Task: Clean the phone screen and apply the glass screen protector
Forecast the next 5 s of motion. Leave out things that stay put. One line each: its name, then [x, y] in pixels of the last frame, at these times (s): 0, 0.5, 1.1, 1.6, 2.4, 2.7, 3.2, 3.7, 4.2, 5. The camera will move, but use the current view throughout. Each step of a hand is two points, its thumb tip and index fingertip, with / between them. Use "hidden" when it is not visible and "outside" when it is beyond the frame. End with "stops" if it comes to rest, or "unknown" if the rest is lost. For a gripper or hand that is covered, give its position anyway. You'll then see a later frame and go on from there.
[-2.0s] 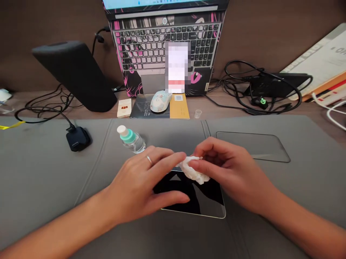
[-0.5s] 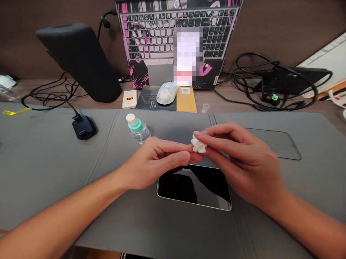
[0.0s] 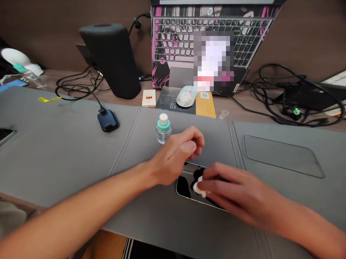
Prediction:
small crumpled white tissue wad: [199, 188] [181, 184] [194, 194] [206, 203] [223, 185] [196, 186] [239, 198] [204, 172] [195, 170] [246, 219]
left hand: [196, 144]/[200, 150] [199, 133]/[214, 157] [198, 133]/[212, 158] [199, 136]/[210, 159] [196, 138]/[211, 159] [195, 139]/[212, 160] [197, 139]/[211, 160] [198, 137]/[214, 157] [198, 137]/[216, 158] [200, 146]/[215, 158]
right hand: [212, 186]/[200, 188] [187, 181]/[180, 183] [184, 168]/[180, 171] [217, 210]/[205, 202] [231, 184]/[220, 185] [202, 186]/[198, 189] [248, 203]/[241, 202] [210, 170]/[210, 178] [200, 169]/[199, 175] [257, 222]/[260, 240]

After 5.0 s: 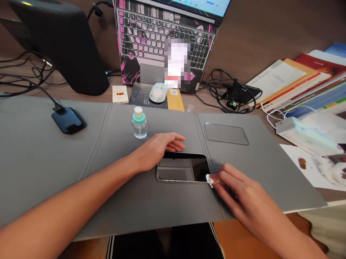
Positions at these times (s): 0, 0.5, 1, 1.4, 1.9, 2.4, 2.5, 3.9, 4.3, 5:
small crumpled white tissue wad: [210, 181] [197, 159] [189, 156] [198, 166] [200, 159] [197, 155] [197, 154] [158, 176] [209, 177] [208, 145]
left hand: [174, 134]/[186, 142] [174, 134]/[186, 143] [175, 135]/[186, 142] [174, 135]/[187, 142] [175, 137]/[186, 143] [174, 137]/[186, 144] [174, 136]/[186, 143] [175, 134]/[188, 137] [181, 155]/[188, 145] [175, 188]/[175, 148]
right hand: [216, 180]/[218, 192] [200, 158]/[207, 169] [193, 153]/[196, 163] [201, 161]/[204, 172] [202, 157]/[202, 166] [200, 153]/[198, 159] [200, 152]/[198, 159] [164, 177]/[160, 184] [214, 175]/[213, 185] [208, 145]/[206, 150]

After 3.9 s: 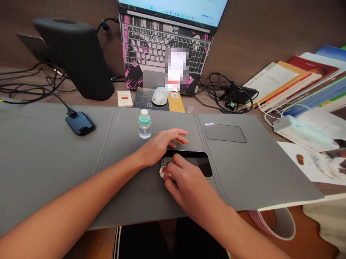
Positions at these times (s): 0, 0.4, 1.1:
small crumpled white tissue wad: [163, 172] [210, 172] [208, 143]
left hand: [177, 133]/[189, 136] [183, 152]/[189, 143] [179, 183]/[178, 147]
right hand: [169, 173]/[165, 179] [214, 170]/[214, 179] [208, 143]/[206, 148]

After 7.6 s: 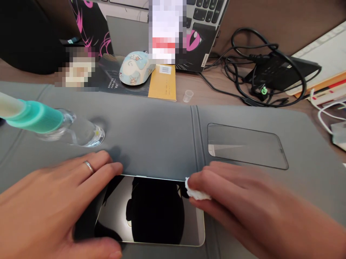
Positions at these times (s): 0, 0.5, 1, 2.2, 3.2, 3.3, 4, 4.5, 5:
small crumpled white tissue wad: [195, 191] [185, 185] [183, 193] [185, 218] [163, 183] [158, 176] [151, 179] [127, 209] [135, 173]
right hand: [197, 191]/[205, 208] [205, 190]/[191, 196] [201, 191]/[193, 204] [186, 215]/[201, 238] [181, 180]/[175, 199] [170, 175]/[169, 192] [146, 175]/[163, 189] [138, 214]/[137, 212] [137, 177]/[142, 183]

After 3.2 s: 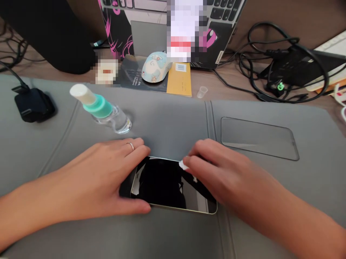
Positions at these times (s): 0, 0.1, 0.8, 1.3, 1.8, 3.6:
small crumpled white tissue wad: [184, 165] [180, 160] [174, 161] [157, 182] [160, 157] [190, 135]
right hand: [199, 163]/[193, 179] [190, 159]/[187, 173] [171, 157]/[184, 169] [166, 184]/[162, 186] [162, 159]/[164, 166] [227, 207]/[193, 194]

